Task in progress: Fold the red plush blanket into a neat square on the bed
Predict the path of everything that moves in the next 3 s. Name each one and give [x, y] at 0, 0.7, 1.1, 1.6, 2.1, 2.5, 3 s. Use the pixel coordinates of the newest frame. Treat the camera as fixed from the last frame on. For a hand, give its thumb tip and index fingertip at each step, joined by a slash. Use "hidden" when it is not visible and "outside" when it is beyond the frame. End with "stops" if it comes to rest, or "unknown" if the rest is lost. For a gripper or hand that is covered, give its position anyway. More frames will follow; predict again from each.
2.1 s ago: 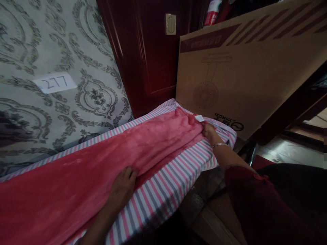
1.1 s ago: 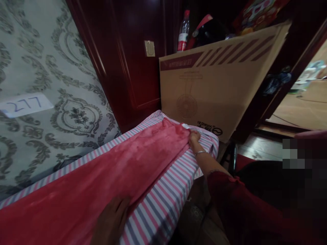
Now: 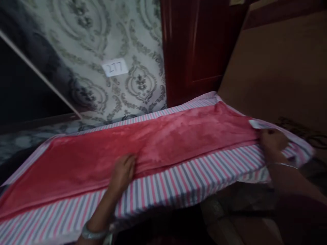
red plush blanket: [141, 148] [138, 149] [139, 149] [144, 148] [143, 149] [144, 145] [149, 143]
left hand: [134, 162]/[137, 157] [104, 171]/[99, 161] [121, 146]/[123, 141] [146, 122]/[144, 123] [143, 119]/[141, 121] [147, 115]/[145, 116] [161, 118]/[161, 116]

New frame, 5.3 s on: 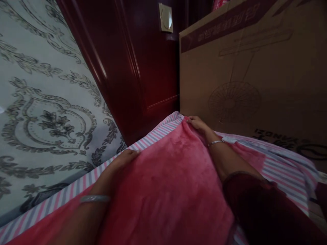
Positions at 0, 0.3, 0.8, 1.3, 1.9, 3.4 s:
red plush blanket: [133, 204] [140, 200] [140, 201] [139, 203] [140, 203] [141, 207]
right hand: [184, 120]/[183, 122] [186, 120]/[185, 122] [189, 128]/[191, 129] [189, 129]/[191, 129] [209, 135]/[210, 134] [191, 161]/[186, 148]

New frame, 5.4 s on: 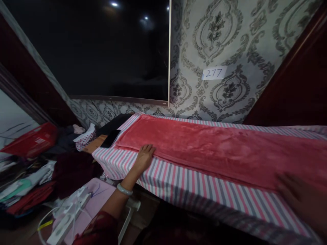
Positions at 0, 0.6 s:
red plush blanket: [220, 148] [213, 146]
right hand: [268, 188]/[267, 170] [272, 183]/[256, 169]

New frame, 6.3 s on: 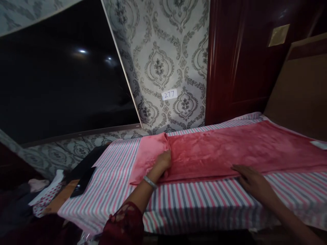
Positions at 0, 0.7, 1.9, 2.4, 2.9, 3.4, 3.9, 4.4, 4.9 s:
right hand: [238, 175]/[231, 167] [184, 152]/[182, 150] [171, 142]/[171, 139] [173, 138]/[173, 134] [174, 139]/[174, 135] [167, 147]/[169, 141] [175, 140]/[173, 134] [168, 139]/[169, 133] [168, 144]/[168, 140]

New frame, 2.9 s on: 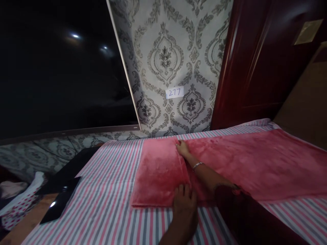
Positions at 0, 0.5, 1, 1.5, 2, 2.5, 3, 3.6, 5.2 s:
red plush blanket: [227, 165] [232, 166] [229, 166] [230, 166] [229, 166] [223, 161] [221, 161] [186, 177] [175, 168]
left hand: [192, 200]/[193, 190] [191, 197]/[193, 188] [189, 193]/[192, 185] [195, 198]/[193, 180] [188, 203]/[187, 187] [143, 181]/[141, 177] [147, 181]/[143, 166] [96, 188]/[96, 176] [156, 173]/[152, 166]
right hand: [177, 144]/[177, 139] [169, 153]/[171, 146] [178, 145]/[176, 138] [171, 145]/[172, 137] [170, 151]/[170, 144] [172, 147]/[169, 138] [173, 148]/[171, 145] [144, 144]/[145, 139] [311, 173]/[314, 170]

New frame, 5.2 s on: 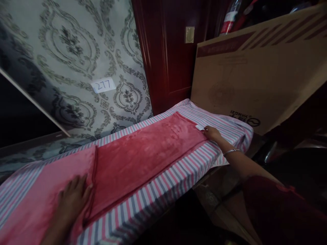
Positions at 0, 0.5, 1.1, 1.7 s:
left hand: [92, 182]/[90, 176] [179, 156]/[179, 154] [190, 151]/[190, 149] [130, 163]/[126, 155]

